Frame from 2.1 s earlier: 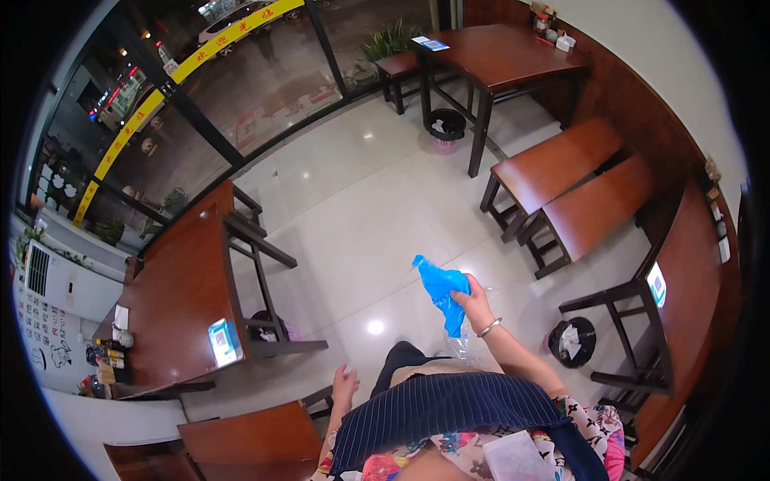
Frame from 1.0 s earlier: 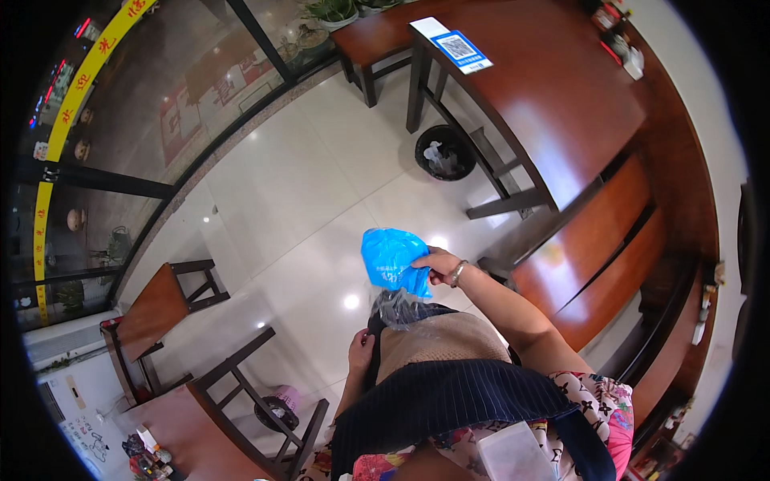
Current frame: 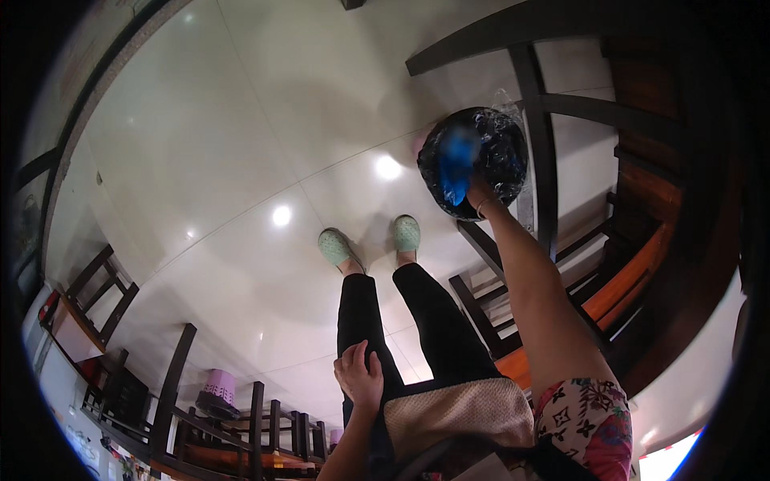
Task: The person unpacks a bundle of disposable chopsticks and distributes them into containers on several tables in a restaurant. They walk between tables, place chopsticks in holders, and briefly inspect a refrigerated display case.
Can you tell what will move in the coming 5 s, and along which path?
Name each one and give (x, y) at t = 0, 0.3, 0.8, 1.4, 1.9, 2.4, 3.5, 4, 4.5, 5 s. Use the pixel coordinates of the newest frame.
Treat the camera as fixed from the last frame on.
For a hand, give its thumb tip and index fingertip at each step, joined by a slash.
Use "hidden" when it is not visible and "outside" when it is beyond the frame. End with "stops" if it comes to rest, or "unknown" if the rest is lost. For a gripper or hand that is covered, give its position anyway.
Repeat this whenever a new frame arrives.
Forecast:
empty blue and clear plastic wrapper: (458, 162) (453, 165) (452, 183) (468, 165) (468, 165) hidden hidden hidden hidden hidden
left hand: (373, 355)/(366, 343) (375, 357)/(372, 346) (368, 359)/(369, 349) (370, 353)/(371, 348) (392, 355)/(372, 335) (386, 390)/(392, 373) (383, 440)/(386, 425) (393, 441)/(394, 431) (407, 458)/(408, 452) (414, 453)/(413, 449)
right hand: (466, 185)/(462, 177) (462, 177)/(460, 168) (454, 168)/(456, 147) (462, 197)/(469, 174) (446, 343)/(441, 318) (401, 262)/(401, 253) (259, 415)/(259, 407) (293, 440)/(292, 435) (300, 440)/(297, 437) (354, 465)/(355, 463)

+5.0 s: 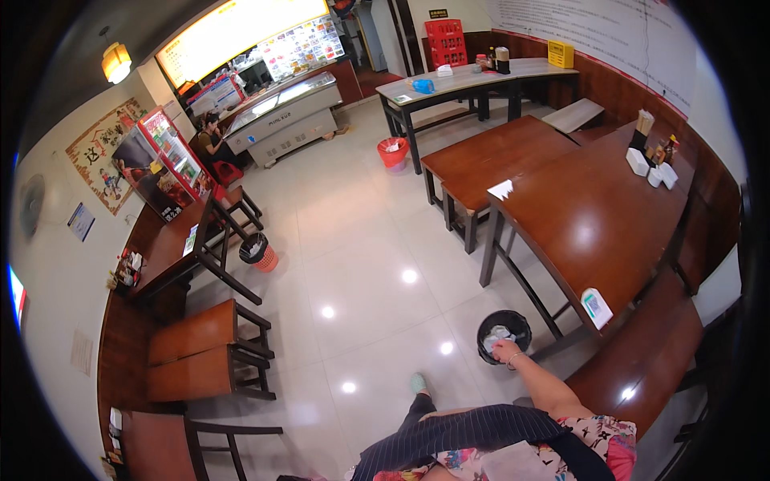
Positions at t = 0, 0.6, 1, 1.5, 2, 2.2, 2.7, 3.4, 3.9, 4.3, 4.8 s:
blue and clear pack of chopsticks: (421, 85) (421, 85) (421, 85) (421, 85) (421, 85) (421, 85) (433, 93) (429, 115) (422, 162) (420, 215) (453, 316)
left hand: (372, 452)/(375, 453) (325, 297)/(325, 299) (348, 286)/(348, 291) (364, 194)/(365, 195) (399, 134)/(400, 132) (408, 112)/(410, 102) (426, 104)/(437, 93) (434, 112)/(439, 117) (437, 168)/(442, 184) (443, 225)/(445, 244) (480, 310)/(483, 328)
right hand: (493, 350)/(490, 350) (501, 347)/(500, 343) (450, 236)/(451, 239) (456, 251)/(458, 254) (453, 182)/(455, 186) (456, 176)/(454, 178) (397, 206)/(397, 212) (377, 227)/(378, 231) (418, 182)/(432, 192) (411, 220)/(420, 246) (430, 306)/(449, 346)

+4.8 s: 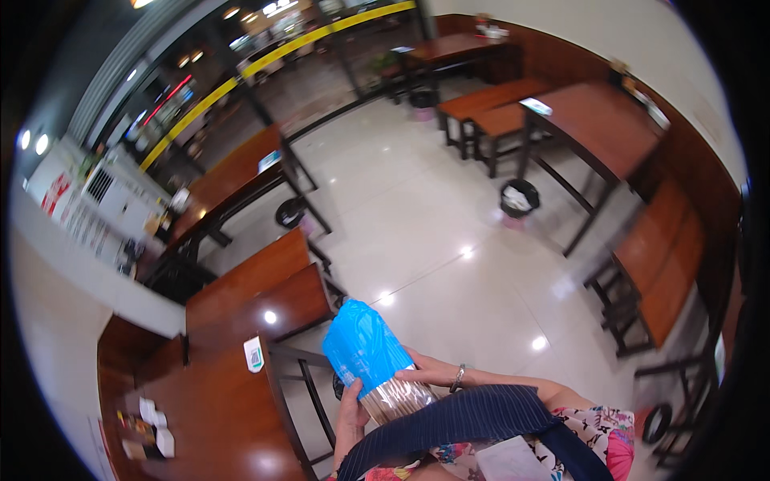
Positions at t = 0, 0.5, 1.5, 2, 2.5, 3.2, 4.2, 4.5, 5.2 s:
blue and clear pack of chopsticks: (374, 363) (314, 246) (268, 176) (259, 159) (241, 166) (211, 185) (218, 193) (219, 193) (192, 180)
left hand: (358, 379)/(363, 369) (320, 266)/(327, 265) (273, 191)/(281, 195) (263, 166)/(268, 171) (243, 174)/(248, 180) (216, 189)/(217, 193) (218, 200)/(209, 208) (210, 202)/(215, 209) (198, 193)/(191, 193)
right hand: (398, 376)/(390, 346) (345, 256)/(349, 249) (289, 178)/(289, 178) (277, 157)/(277, 158) (259, 166)/(259, 169) (228, 197)/(232, 190) (222, 198)/(228, 195) (225, 197)/(229, 195) (205, 183)/(207, 179)

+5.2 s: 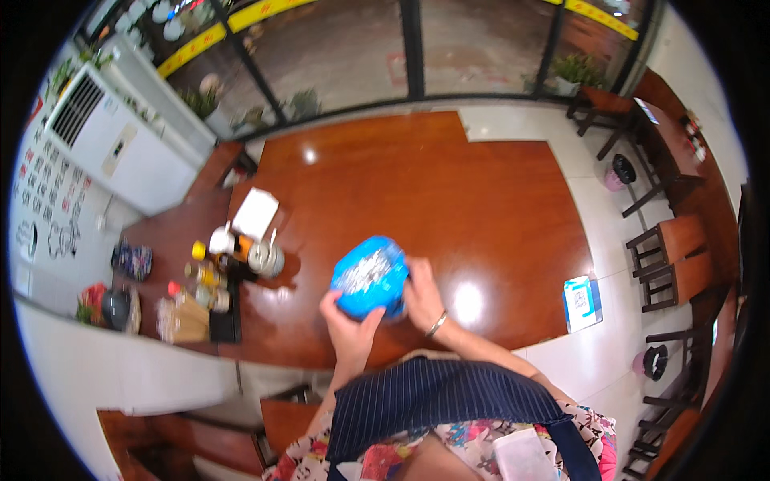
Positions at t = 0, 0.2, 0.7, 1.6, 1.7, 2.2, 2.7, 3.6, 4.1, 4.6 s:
blue and clear pack of chopsticks: (371, 279) (384, 287) (388, 319) (395, 299) (396, 293) (385, 274) (403, 283) (401, 280) (391, 276) (399, 281)
handful of wrapped chopsticks: hidden hidden hidden hidden hidden hidden hidden hidden (403, 273) (440, 281)
left hand: (377, 311)/(338, 291) (365, 294)/(349, 276) (381, 311)/(367, 313) (339, 296)/(355, 292) (340, 299)/(356, 293) (369, 311)/(372, 311) (378, 343)/(375, 335) (404, 331)/(391, 298) (413, 322)/(412, 301) (415, 319)/(413, 294)
right hand: (402, 280)/(404, 260) (415, 280)/(416, 263) (391, 294)/(388, 286) (433, 263)/(426, 265) (446, 256)/(440, 256) (422, 265)/(411, 268) (469, 291)/(471, 285) (422, 307)/(437, 290) (421, 305)/(424, 298) (465, 338)/(463, 326)

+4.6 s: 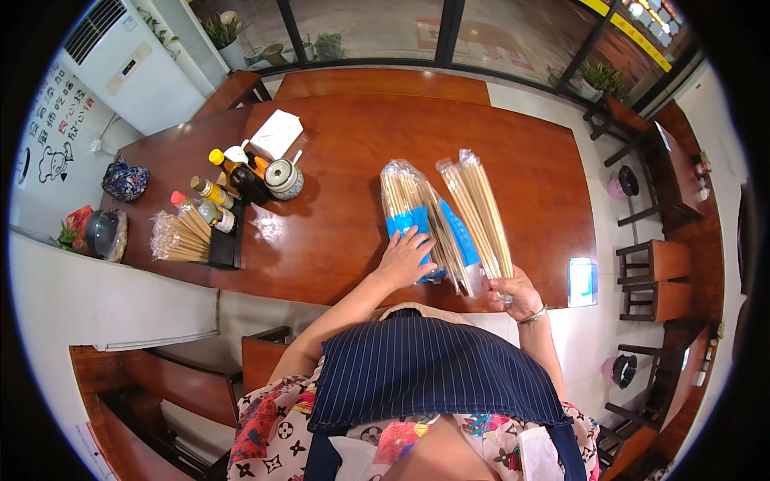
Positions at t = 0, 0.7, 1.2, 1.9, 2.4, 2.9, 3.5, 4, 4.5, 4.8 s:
blue and clear pack of chopsticks: (420, 222) (414, 228) (414, 228) (414, 228) (414, 228) (414, 228) (414, 228) (423, 229) (406, 230) (393, 227)
handful of wrapped chopsticks: (480, 219) (333, 211) (179, 215) (162, 218) (182, 234) (190, 232) (171, 223) (185, 235) (185, 235) hidden
left hand: (431, 263)/(431, 239) (345, 252)/(338, 227) (179, 261)/(160, 255) (225, 254)/(192, 237) (215, 251)/(188, 235) (223, 257)/(192, 232) (199, 221)/(187, 196) (179, 218)/(167, 199) (393, 216)/(389, 215) (394, 206)/(391, 208)
right hand: (491, 283)/(488, 271) (351, 235)/(347, 199) (193, 200)/(203, 181) (172, 216)/(174, 209) (186, 264)/(185, 212) (211, 258)/(199, 214) (211, 264)/(201, 229) (449, 270)/(451, 263) (416, 240)/(434, 245) (407, 222)/(401, 225)

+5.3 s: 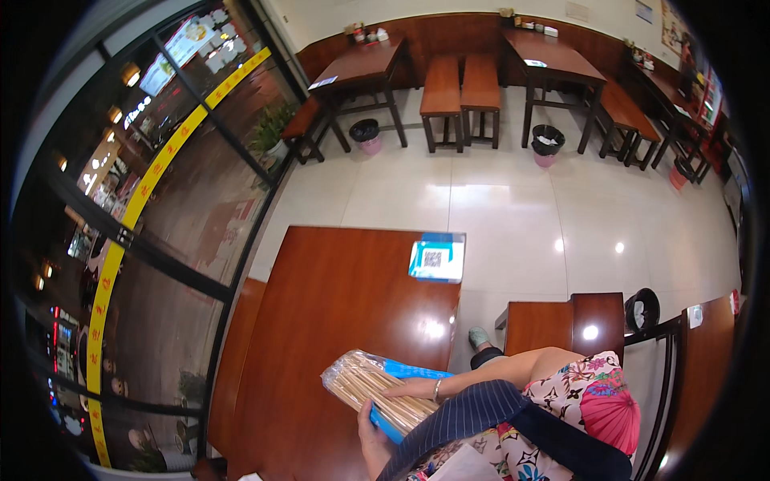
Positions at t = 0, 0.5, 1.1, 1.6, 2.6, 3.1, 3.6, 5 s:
blue and clear pack of chopsticks: (383, 392) (412, 287) (444, 240) (514, 155) (627, 117) (652, 116) (671, 121) (676, 103)
left hand: (364, 405)/(374, 397) (402, 295)/(405, 291) (433, 244)/(430, 243) (512, 144)/(507, 149) (627, 113)/(625, 120) (653, 115)/(650, 117) (671, 117)/(671, 121) (677, 104)/(674, 103)
right hand: (383, 392)/(382, 395) (418, 266)/(409, 292) (456, 224)/(447, 247) (528, 157)/(515, 168) (624, 123)/(625, 129) (650, 120)/(650, 125) (668, 125)/(669, 131) (678, 109)/(676, 110)

